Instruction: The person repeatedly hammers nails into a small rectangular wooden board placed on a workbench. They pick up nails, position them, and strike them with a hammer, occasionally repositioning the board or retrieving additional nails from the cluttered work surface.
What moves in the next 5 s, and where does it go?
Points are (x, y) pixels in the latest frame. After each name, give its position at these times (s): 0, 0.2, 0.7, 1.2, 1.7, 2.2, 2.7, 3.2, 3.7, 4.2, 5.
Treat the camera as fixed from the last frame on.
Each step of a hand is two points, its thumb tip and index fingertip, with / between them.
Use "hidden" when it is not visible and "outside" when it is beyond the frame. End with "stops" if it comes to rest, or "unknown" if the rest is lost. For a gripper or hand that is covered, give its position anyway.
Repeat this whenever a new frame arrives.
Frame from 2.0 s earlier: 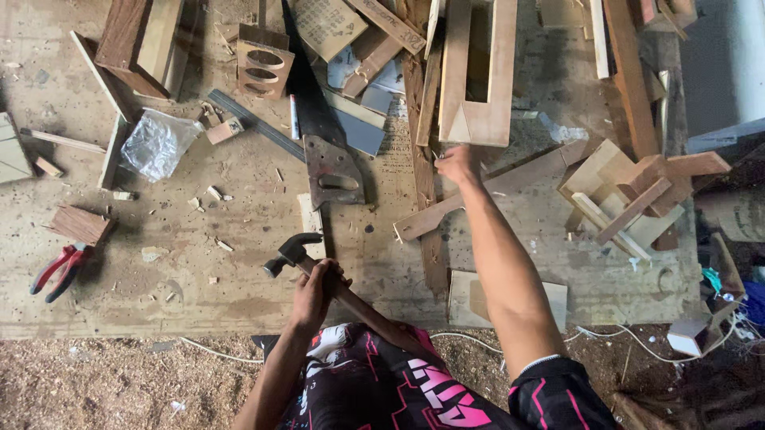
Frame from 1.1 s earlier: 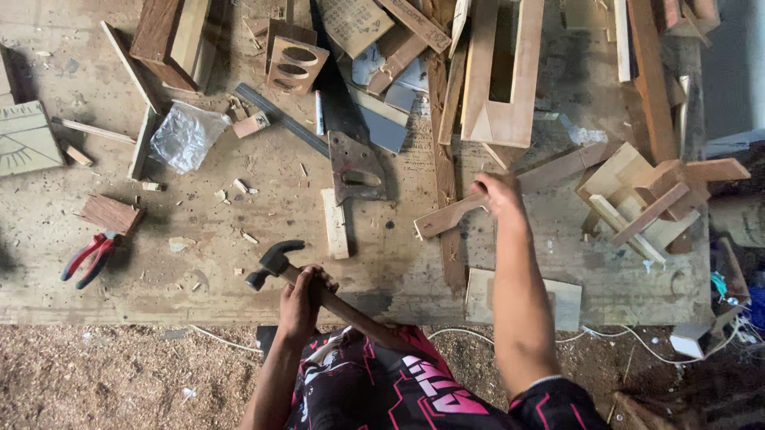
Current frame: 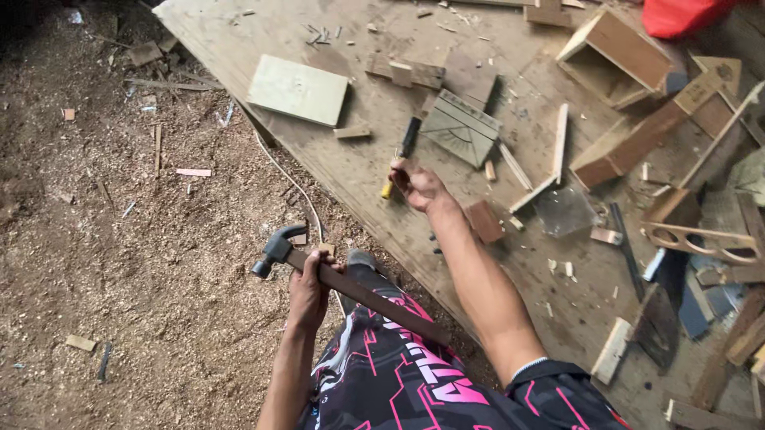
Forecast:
claw hammer with wooden handle: (344, 285) (311, 261) (263, 152) (280, 124) (313, 87) (339, 109) (321, 106) (312, 98) (304, 94) (288, 85) (287, 87)
small bunch of nails: (394, 165) (361, 130) (320, 96) (300, 79) stops
left hand: (314, 252)/(324, 252) (282, 227)/(294, 228) (247, 116)/(261, 124) (267, 82)/(278, 103) (300, 70)/(302, 87) (308, 57)/(312, 58) (269, 70)/(270, 71) (269, 75)/(274, 72) (267, 74)/(270, 72) (263, 71)/(265, 71) (269, 76)/(268, 74)
right hand: (396, 163)/(397, 166) (366, 134)/(365, 137) (330, 95)/(329, 99) (334, 69)/(330, 75) (300, 92)/(310, 99) (327, 93)/(332, 111) (312, 90)/(319, 107) (302, 91)/(314, 91) (294, 87)/(305, 88) (278, 76)/(289, 75) (277, 79)/(285, 77)

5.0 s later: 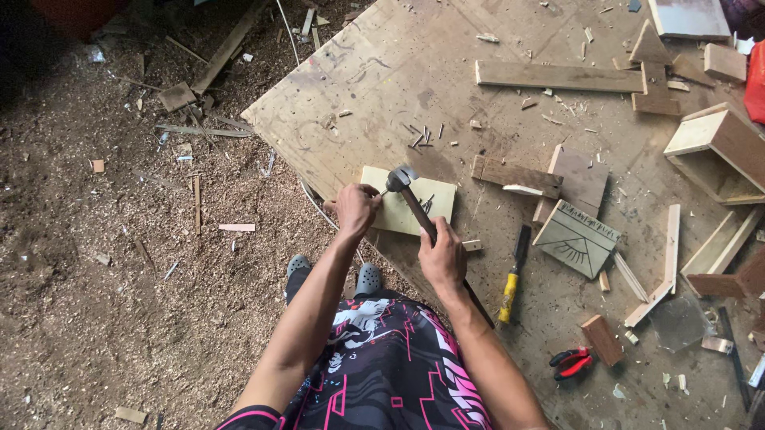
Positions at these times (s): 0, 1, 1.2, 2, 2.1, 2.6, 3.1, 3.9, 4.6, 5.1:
claw hammer with wooden handle: (435, 239) (434, 240) (431, 242) (449, 239) (451, 240) (446, 239) (454, 243) (429, 242) (408, 238) (406, 239)
metal nail: (382, 195) (383, 193) (383, 195) (377, 186) (371, 183) (392, 144) (404, 155) stops
metal nail: hidden hidden hidden hidden hidden hidden (407, 190) (377, 184) (361, 190) (363, 195)
left hand: (380, 198)/(376, 194) (379, 198)/(379, 192) (379, 197)/(379, 191) (373, 189)/(373, 186) (373, 183)/(371, 181) (393, 142)/(387, 137) (402, 200)/(399, 192) (372, 188)/(380, 192) (354, 192)/(358, 189) (353, 196)/(353, 193)
right hand: (422, 229)/(430, 225) (423, 231)/(429, 225) (419, 231)/(427, 228) (440, 238)/(451, 240) (443, 237)/(454, 239) (440, 242)/(448, 246) (447, 241)/(457, 245) (424, 241)/(433, 243) (399, 233)/(411, 234) (398, 234)/(409, 234)

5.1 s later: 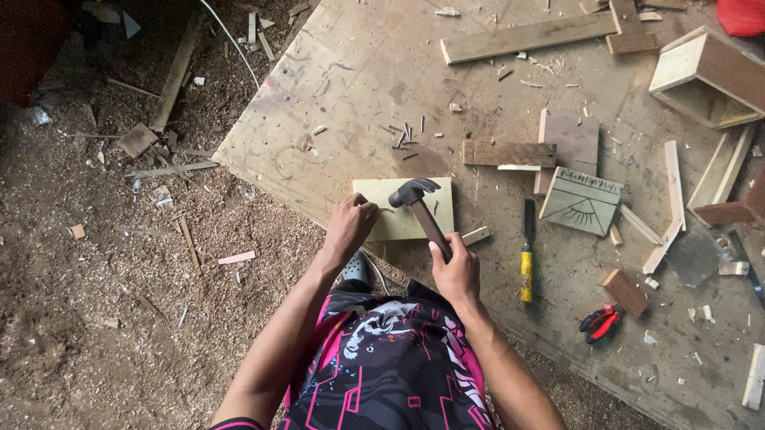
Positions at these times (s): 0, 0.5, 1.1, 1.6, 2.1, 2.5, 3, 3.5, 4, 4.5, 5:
claw hammer with wooden handle: (441, 245) (439, 244) (438, 250) (436, 251) (433, 251) (434, 251) (441, 247) (460, 254) (464, 255) (453, 251) (447, 251)
metal nail: (385, 209) (384, 207) (386, 209) (383, 208) (379, 207) (382, 207) (385, 206) (387, 170) hidden hidden hidden
left hand: (376, 213)/(375, 210) (374, 214)/(376, 211) (381, 215)/(373, 209) (376, 212)/(372, 208) (376, 212)/(375, 210) (376, 210)/(375, 208) (378, 211)/(373, 209) (387, 178)/(382, 176) (382, 211)/(379, 207) (377, 211)/(378, 206) (382, 215)/(383, 212)
right hand: (432, 242)/(442, 240) (430, 243)/(440, 237) (427, 245)/(436, 240) (425, 246)/(434, 239) (421, 244)/(429, 238) (422, 244)/(430, 239) (432, 247)/(442, 242) (452, 256)/(463, 255) (455, 254)/(466, 255) (443, 252)/(453, 251) (439, 252)/(450, 248)

